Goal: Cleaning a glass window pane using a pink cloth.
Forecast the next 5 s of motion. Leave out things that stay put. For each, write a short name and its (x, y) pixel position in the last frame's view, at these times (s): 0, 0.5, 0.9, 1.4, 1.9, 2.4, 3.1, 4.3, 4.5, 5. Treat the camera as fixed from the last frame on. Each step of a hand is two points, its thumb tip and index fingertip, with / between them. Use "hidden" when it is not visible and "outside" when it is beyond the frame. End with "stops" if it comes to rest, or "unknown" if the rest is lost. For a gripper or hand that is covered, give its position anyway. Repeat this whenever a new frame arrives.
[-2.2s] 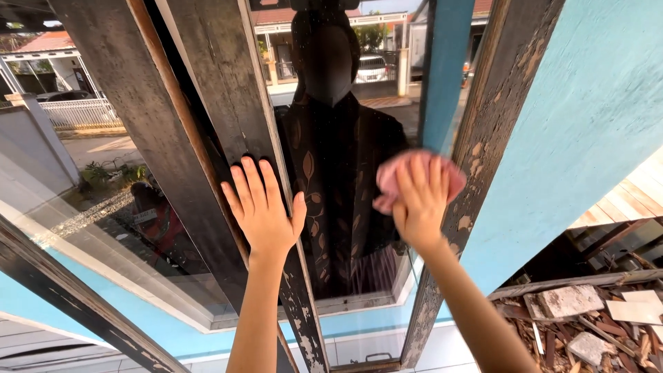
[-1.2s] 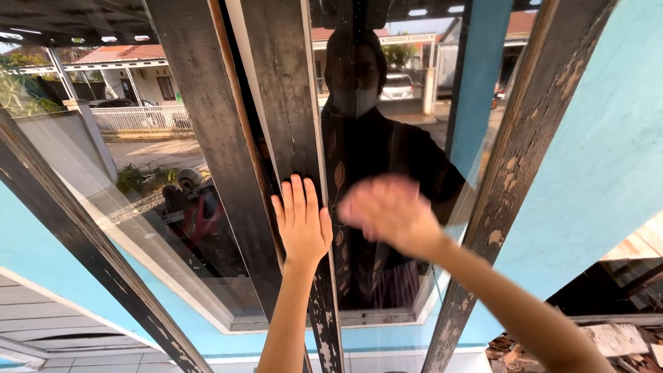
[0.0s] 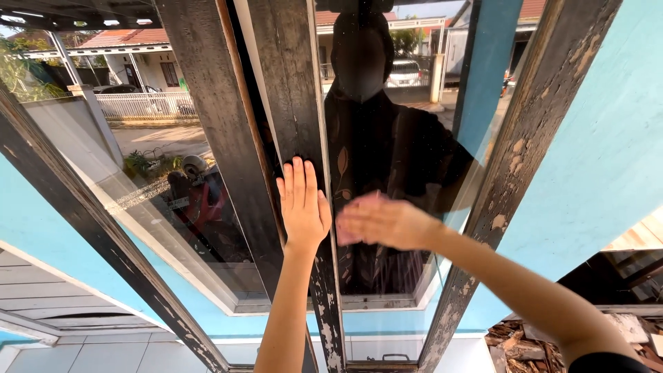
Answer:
pink cloth: (365, 218) (410, 120) (394, 222) (463, 85) (417, 224) (479, 100) (458, 88) (483, 116) (496, 59) (404, 17)
left hand: (317, 192)/(305, 164) (318, 192)/(306, 165) (319, 191)/(307, 164) (318, 194)/(305, 168) (321, 192)/(307, 166) (321, 195)/(307, 168) (323, 197)/(308, 171) (320, 154)/(294, 119) (317, 152)/(295, 118) (314, 156)/(291, 122)
right hand: (361, 237)/(342, 223) (381, 150)/(379, 116) (387, 237)/(369, 226) (439, 105)/(435, 71) (410, 237)/(400, 224) (460, 118)/(458, 77) (439, 103)/(455, 55) (469, 112)/(509, 74) (478, 52)/outside (387, 34)/outside

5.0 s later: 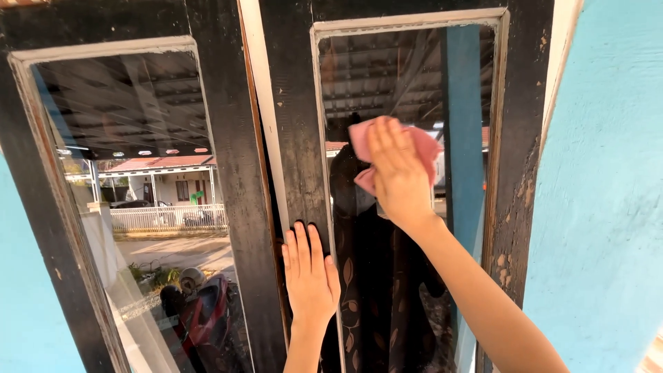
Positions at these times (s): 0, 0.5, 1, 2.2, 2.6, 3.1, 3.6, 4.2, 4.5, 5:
pink cloth: (396, 154) (368, 218) (369, 312) (459, 293) (430, 362) (413, 368) (424, 269) outside (392, 252) (369, 344)
left hand: (327, 256)/(309, 226) (325, 285)/(313, 258) (331, 339)/(320, 314) (347, 353)/(334, 326) (346, 355)/(332, 331) (330, 359)/(309, 337) (320, 354)/(306, 337) (323, 353)/(300, 339) (317, 354)/(297, 337) (311, 354)/(302, 334)
right hand: (385, 164)/(377, 126) (357, 235)/(338, 207) (359, 330)/(345, 307) (448, 302)/(435, 278) (406, 363)/(400, 356) outside/(384, 368) (399, 282)/(390, 261) outside (386, 273)/(380, 252) (354, 350)/(343, 340)

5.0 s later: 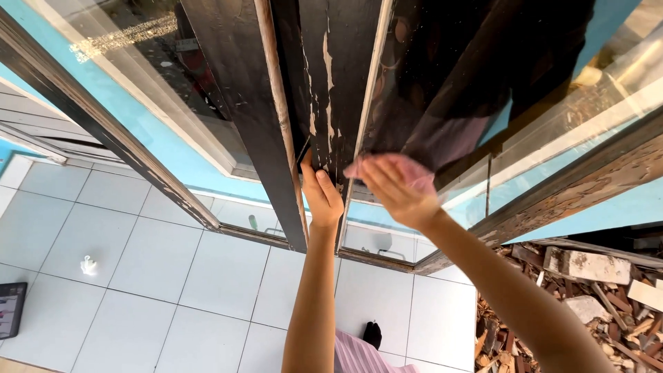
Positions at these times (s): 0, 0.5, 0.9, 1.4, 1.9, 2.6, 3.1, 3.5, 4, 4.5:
pink cloth: (394, 174) (395, 225) (495, 134) (417, 215) (517, 145) (424, 221) (539, 107) (404, 167) (413, 225) (443, 236)
left hand: (319, 170)/(311, 143) (328, 168)/(314, 143) (309, 171)/(313, 160) (309, 170)/(311, 156) (311, 167)/(309, 150) (307, 163)/(309, 148) (314, 180)/(328, 176) (315, 175)/(326, 165) (309, 182)/(320, 193) (323, 201)/(319, 194)
right hand: (373, 174)/(362, 163) (395, 229)/(374, 220) (481, 142)/(470, 120) (391, 217)/(384, 210) (478, 169)/(481, 144) (400, 225)/(397, 214) (503, 138)/(529, 103) (391, 162)/(365, 158) (405, 234)/(391, 222) (436, 257)/(442, 247)

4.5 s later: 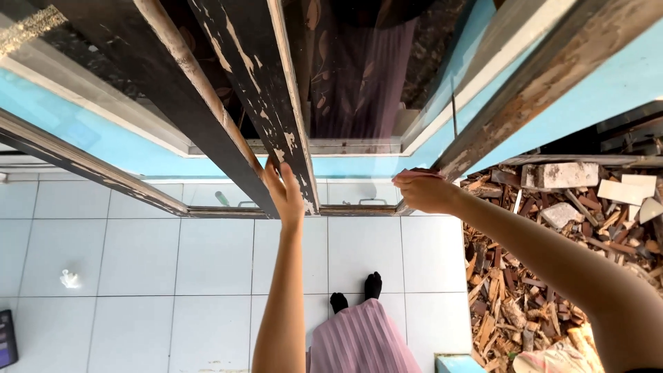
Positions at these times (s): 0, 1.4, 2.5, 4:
pink cloth: (416, 175) (411, 186) (386, 204) (384, 220)
left hand: (284, 166)/(280, 159) (357, 226)/(350, 210) (355, 234)/(349, 219) (370, 226)/(363, 221)
right hand: (413, 198)/(417, 187) (406, 196)/(408, 181) (402, 189)/(400, 184) (435, 231)/(379, 215)

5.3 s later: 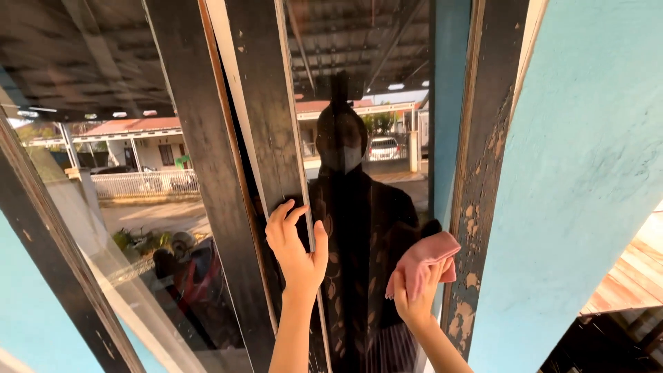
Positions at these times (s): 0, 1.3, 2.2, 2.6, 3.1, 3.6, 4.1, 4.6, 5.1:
pink cloth: (425, 264) (385, 185) (391, 140) (339, 214) (336, 146) (316, 63) (339, 23) (407, 12) (426, 88)
left hand: (320, 222)/(305, 207) (286, 174)/(277, 146) (287, 182)/(284, 152) (286, 186)/(283, 153) (288, 186)/(285, 154) (302, 173)/(294, 146) (307, 139)/(294, 112) stops
right hand: (398, 273)/(412, 254) (384, 186)/(364, 177) (378, 146)/(345, 139) (328, 218)/(315, 219) (332, 161)/(308, 157) (322, 92)/(292, 43) (337, 50)/outside (414, 42)/outside (430, 114)/(443, 70)

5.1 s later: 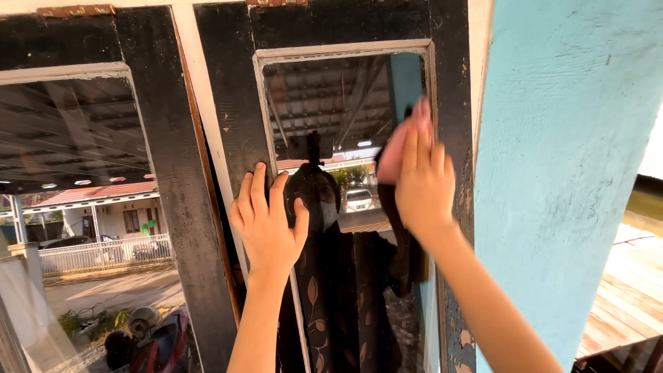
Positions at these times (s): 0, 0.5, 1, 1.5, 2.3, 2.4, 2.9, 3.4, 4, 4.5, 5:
pink cloth: (405, 145) (411, 130) (357, 282) (372, 129) (432, 164) (427, 162) (364, 316) (419, 201) (424, 341) (389, 319) (350, 273)
left hand: (296, 199)/(281, 176) (289, 205)/(281, 174) (285, 209)/(281, 174) (289, 234)/(282, 203) (289, 266)/(281, 240) (290, 266)/(282, 239) (290, 266)/(284, 238) (304, 277)/(293, 250) (306, 303)/(293, 276) (295, 329)/(267, 311) (295, 324)/(269, 303)
right hand: (410, 168)/(419, 130) (393, 132)/(401, 92) (358, 291)/(333, 271) (368, 145)/(339, 112) (414, 172)/(404, 151) (415, 164)/(395, 137) (357, 331)/(339, 315) (400, 211)/(393, 176) (420, 355)/(423, 327) (380, 325)/(400, 296) (338, 292)/(328, 271)

